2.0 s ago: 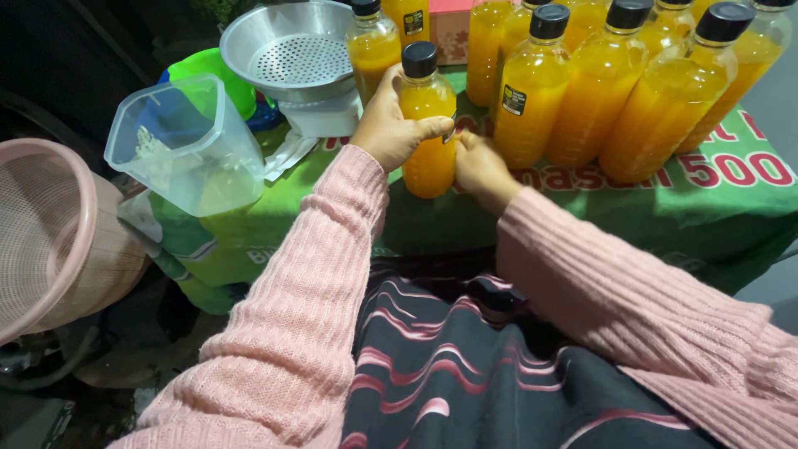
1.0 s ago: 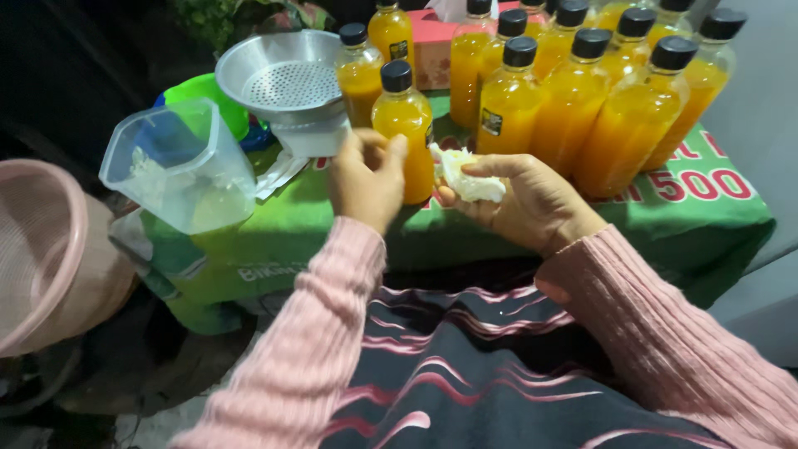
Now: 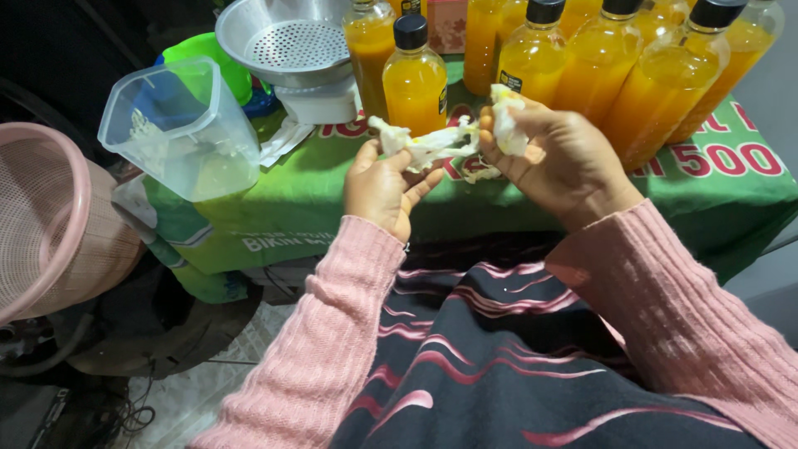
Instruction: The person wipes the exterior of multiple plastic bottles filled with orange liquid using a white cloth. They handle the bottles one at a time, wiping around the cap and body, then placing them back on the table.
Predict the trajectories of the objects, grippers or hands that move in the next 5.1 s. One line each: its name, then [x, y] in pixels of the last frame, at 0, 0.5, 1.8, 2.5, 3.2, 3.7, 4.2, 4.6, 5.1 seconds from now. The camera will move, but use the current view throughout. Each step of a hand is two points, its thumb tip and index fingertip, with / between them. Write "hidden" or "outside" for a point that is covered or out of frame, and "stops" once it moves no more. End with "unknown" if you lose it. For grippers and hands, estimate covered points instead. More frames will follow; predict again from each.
orange juice bottle with black cap: [415, 90] [415, 90] [415, 90] [415, 90] [347, 90] [335, 96] stops
crumpled white cloth: [446, 138] [450, 148] [419, 157] [493, 138] [485, 142] [468, 137] [444, 48] outside outside
left hand: [407, 150]/[405, 130] [452, 150]/[449, 135] [413, 145]/[411, 131] [430, 118]/[368, 86] [381, 109]/[325, 88] [400, 126]/[371, 85] [479, 185]/[439, 112] [471, 217]/[449, 124] [464, 215]/[443, 122]
right hand: [519, 104]/[494, 95] [470, 151]/[462, 125] [469, 150]/[462, 142] [498, 119]/[488, 116] [494, 129]/[486, 122] [471, 120]/[466, 111] [447, 29]/[447, 15] outside outside

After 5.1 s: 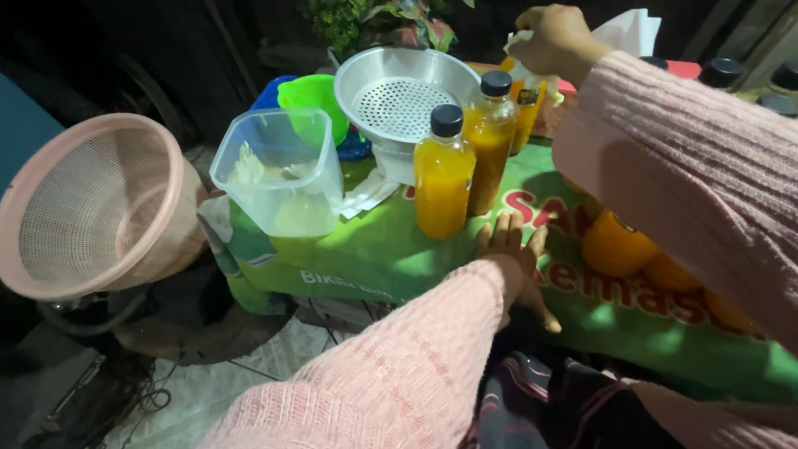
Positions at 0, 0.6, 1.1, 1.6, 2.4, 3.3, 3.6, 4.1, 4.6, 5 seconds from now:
orange juice bottle with black cap: [526, 100] [523, 126] [545, 214] [539, 214] [544, 216] [542, 210] [549, 220] [535, 206] [544, 211] [542, 216]
crumpled white cloth: [524, 62] [534, 120] [595, 214] [618, 226] [607, 254] [619, 266] [617, 217] stops
left hand: [551, 333]/[542, 221] [538, 316]/[528, 205] [544, 285]/[551, 222] [558, 286]/[549, 237] [568, 303]/[553, 238] [539, 299]/[538, 243] [554, 292]/[523, 225] [564, 290]/[525, 226] [548, 271]/[510, 205] [578, 255]/[544, 196]
right hand: [505, 44]/[517, 26] [538, 79]/[543, 60] [572, 188]/[574, 157] [634, 201]/[627, 171] [609, 279]/[625, 226] [630, 268]/[613, 245] [574, 234]/[613, 184] [594, 262]/[607, 245] [550, 233]/[604, 181] [555, 243]/[607, 197]

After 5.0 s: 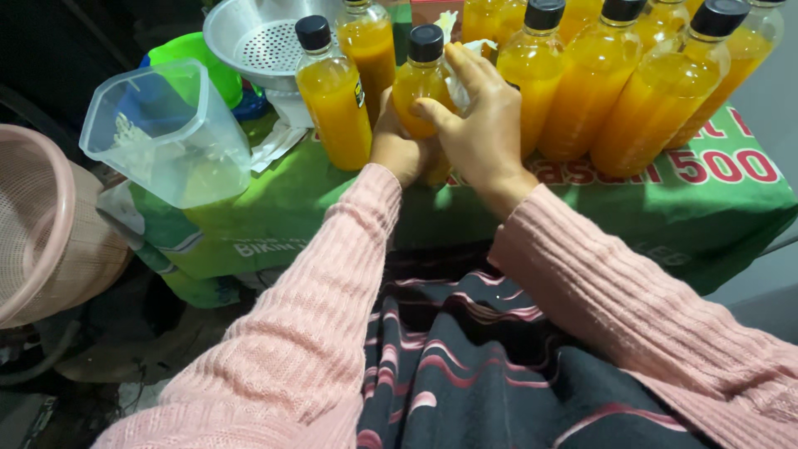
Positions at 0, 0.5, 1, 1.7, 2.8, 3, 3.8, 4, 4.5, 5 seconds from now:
orange juice bottle with black cap: [423, 100] [428, 97] [441, 107] [431, 94] [432, 105] [434, 107] [429, 110] [425, 112] [430, 103] [428, 112]
crumpled white cloth: [460, 69] [461, 69] [476, 73] [465, 64] [460, 136] [457, 163] [480, 57] [473, 65] [450, 151] [466, 154]
left hand: [458, 126]/[420, 81] [468, 125]/[420, 91] [451, 129]/[436, 47] [445, 113]/[406, 65] [444, 64]/[434, 44] [447, 66]/[437, 49] [445, 32]/[436, 46] [444, 36]/[431, 54] [443, 33]/[425, 56] [441, 69]/[428, 55]
right hand: [420, 105]/[446, 47] [412, 110]/[456, 58] [438, 108]/[450, 51] [442, 105]/[446, 90] [460, 152]/[459, 121] [458, 171]/[455, 159] [443, 79]/[444, 38] [442, 99]/[451, 58] [444, 158]/[449, 137] [467, 140]/[468, 129]

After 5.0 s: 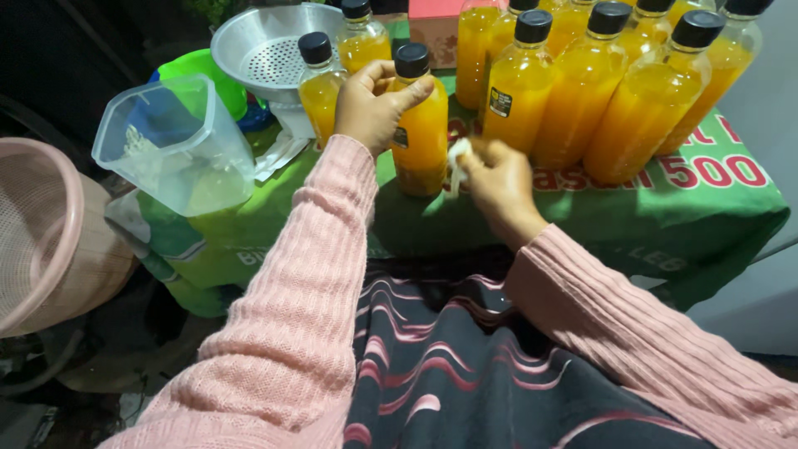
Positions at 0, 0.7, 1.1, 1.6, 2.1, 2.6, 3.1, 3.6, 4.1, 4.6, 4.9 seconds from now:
orange juice bottle with black cap: [419, 123] [414, 115] [410, 116] [410, 117] [407, 116] [409, 114] [409, 122] [410, 119] [415, 121] [400, 114] [400, 114]
crumpled white cloth: [458, 163] [439, 131] [432, 173] [454, 93] [431, 122] [434, 168] [450, 98] [435, 125] [434, 177] [462, 145] [439, 138]
left hand: [430, 82]/[418, 69] [409, 63]/[411, 69] [403, 64]/[402, 63] [425, 78]/[383, 87] [390, 50]/[396, 64] [390, 53]/[396, 65] [413, 52]/[413, 64] [415, 47]/[407, 59] [415, 54]/[409, 71] [402, 95]/[381, 113] [446, 146]/[438, 128]
right hand: [458, 150]/[459, 139] [438, 141]/[444, 113] [435, 185]/[426, 167] [457, 96]/[458, 75] [428, 131]/[429, 107] [434, 182]/[423, 168] [457, 96]/[459, 76] [430, 141]/[430, 114] [431, 192]/[427, 176] [488, 153]/[465, 133] [482, 147]/[456, 127]

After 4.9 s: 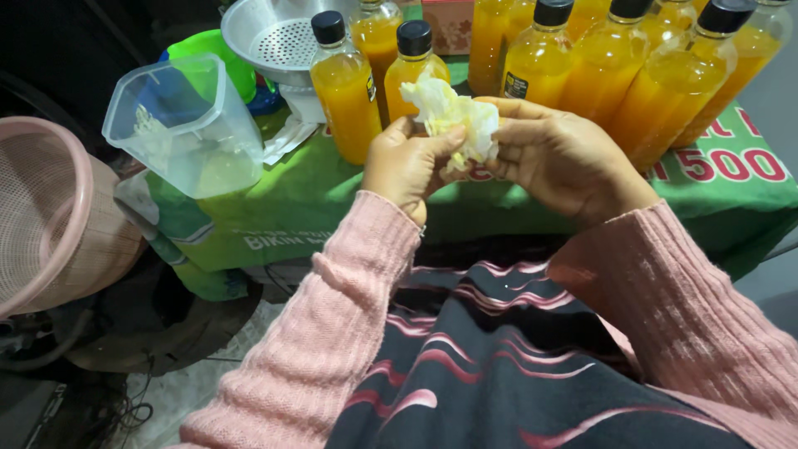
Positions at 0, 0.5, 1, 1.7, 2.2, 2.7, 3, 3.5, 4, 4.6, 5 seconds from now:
orange juice bottle with black cap: [413, 87] [413, 87] [413, 87] [413, 87] [418, 107] [411, 103] [416, 101] [416, 99] [422, 96] [420, 102] [413, 102]
crumpled white cloth: [454, 118] [478, 121] [475, 136] [478, 116] [473, 40] [423, 68] [426, 118] [430, 166] [464, 140] [444, 60] [426, 68]
left hand: [461, 126]/[453, 108] [431, 145]/[422, 118] [466, 145]/[471, 126] [461, 128]/[460, 127] [410, 45]/[398, 20] [405, 36]/[407, 10] [403, 39]/[406, 14] [401, 39]/[400, 14] [423, 34]/[402, 24] [429, 37]/[417, 57] [427, 34]/[412, 55]
right hand: [498, 128]/[471, 107] [555, 85]/[538, 70] [509, 108]/[476, 97] [475, 111]/[459, 121] [471, 32]/[464, 4] [426, 96]/[421, 70] [430, 134]/[427, 122] [434, 175]/[432, 173] [469, 126]/[468, 116] [449, 86]/[440, 73] [416, 112]/[396, 101]

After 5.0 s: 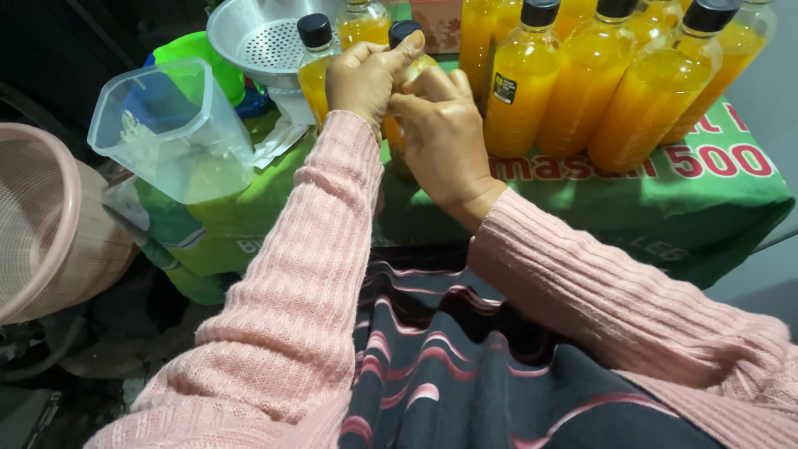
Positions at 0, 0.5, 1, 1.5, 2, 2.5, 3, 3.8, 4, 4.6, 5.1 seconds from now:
orange juice bottle with black cap: [405, 105] [404, 105] [413, 103] [410, 104] [410, 104] [440, 94] [435, 93] [425, 102] [430, 102] stops
crumpled white cloth: [418, 71] [421, 85] [406, 180] [437, 143] [348, 88] [399, 53] [410, 71] [356, 112] [369, 88] [394, 99] [391, 124]
left hand: [419, 36]/[404, 57] [420, 40]/[406, 60] [417, 45]/[403, 64] [391, 49]/[350, 50] [344, 78]/[329, 98] [419, 54]/[392, 71] [449, 71]/[395, 35] [381, 111]/[375, 124] [384, 103]/[369, 94] [422, 93]/[394, 77] [420, 120]/[422, 105]
right hand: [408, 115]/[388, 104] [410, 127]/[394, 114] [421, 193]/[404, 190] [451, 133]/[443, 124] [398, 92]/[441, 42] [416, 134]/[448, 78] [408, 122]/[442, 51] [414, 145]/[442, 47] [417, 142]/[444, 47] [411, 130]/[451, 41] [411, 134]/[454, 49]

